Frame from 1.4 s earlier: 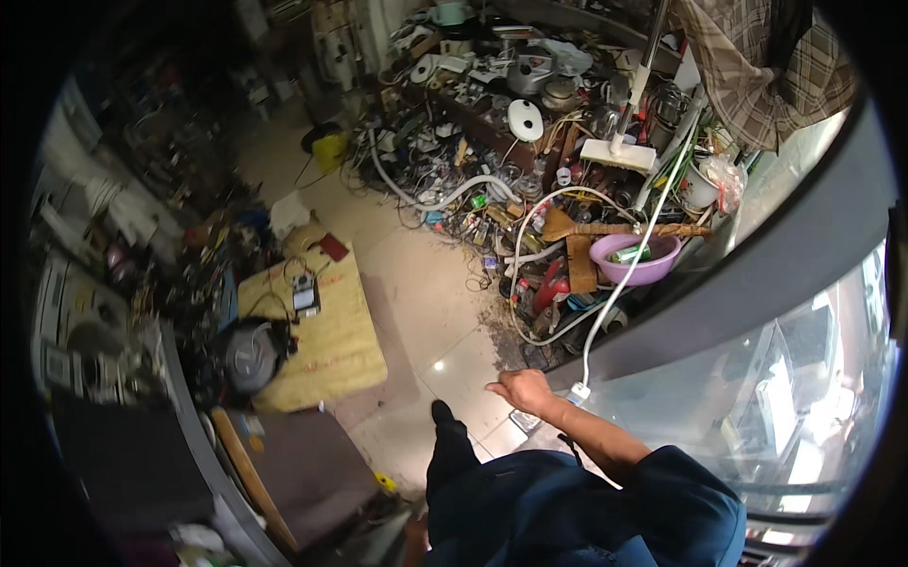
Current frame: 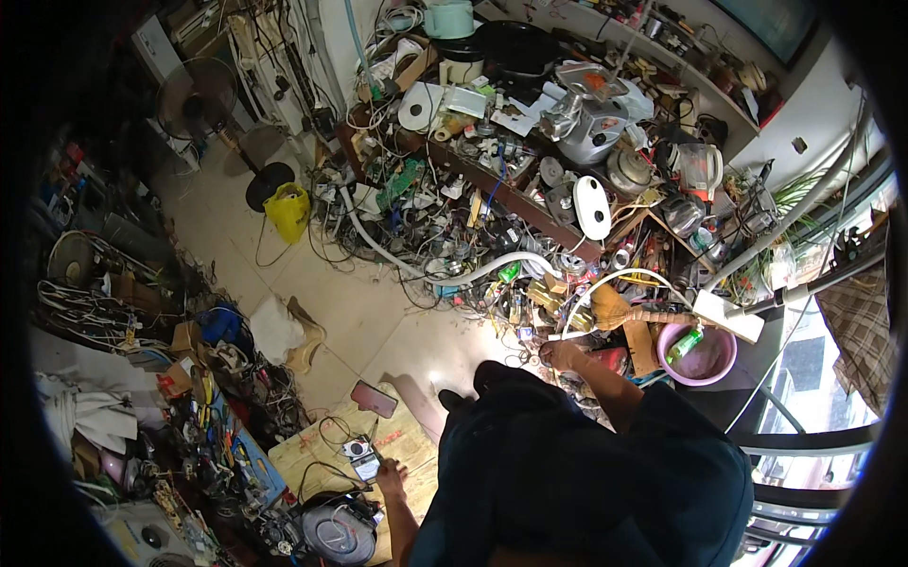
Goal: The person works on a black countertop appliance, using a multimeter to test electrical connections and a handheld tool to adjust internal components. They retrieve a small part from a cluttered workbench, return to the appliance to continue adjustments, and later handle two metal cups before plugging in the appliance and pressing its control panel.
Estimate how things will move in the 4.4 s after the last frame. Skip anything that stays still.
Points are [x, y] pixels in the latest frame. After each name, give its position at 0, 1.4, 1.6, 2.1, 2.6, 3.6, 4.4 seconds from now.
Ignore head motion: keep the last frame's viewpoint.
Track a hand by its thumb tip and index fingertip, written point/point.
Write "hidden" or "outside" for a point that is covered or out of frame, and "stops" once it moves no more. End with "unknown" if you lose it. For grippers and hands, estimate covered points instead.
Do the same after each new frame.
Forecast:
left hand: [390, 460]/[392, 460] [395, 423]/[401, 424] [368, 431]/[375, 433] [416, 391]/[416, 392] [358, 300]/[365, 304] [271, 299]/[275, 307] [365, 384]/[364, 387]
right hand: [544, 357]/[543, 353] [416, 269]/[417, 263] [397, 271]/[398, 267] [292, 293]/[290, 299] [270, 344]/[286, 365] [265, 383]/[277, 385] [327, 377]/[333, 380]

